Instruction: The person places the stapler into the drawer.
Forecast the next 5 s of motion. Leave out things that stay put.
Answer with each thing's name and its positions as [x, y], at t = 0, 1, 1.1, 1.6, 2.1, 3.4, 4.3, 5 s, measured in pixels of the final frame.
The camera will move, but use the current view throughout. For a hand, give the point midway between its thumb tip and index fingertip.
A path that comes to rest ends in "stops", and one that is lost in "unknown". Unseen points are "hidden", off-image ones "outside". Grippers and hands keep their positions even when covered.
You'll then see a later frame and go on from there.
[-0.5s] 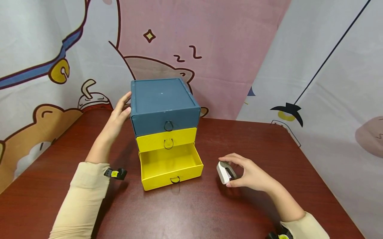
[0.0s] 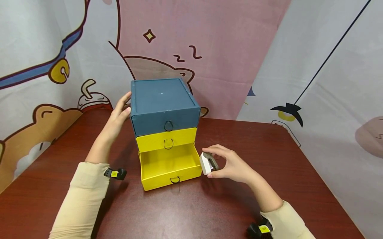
small white and gray stapler: [208, 163] [189, 154] [189, 154] [187, 157] [186, 162] [185, 156] [185, 156] hidden
yellow plastic drawer with ring handle: [171, 171] [171, 171] [171, 171] [171, 171] [171, 171] [171, 171] [168, 162] [166, 155]
right hand: [209, 164] [189, 154] [189, 154] [188, 157] [189, 156] [181, 187] [176, 173] [173, 162]

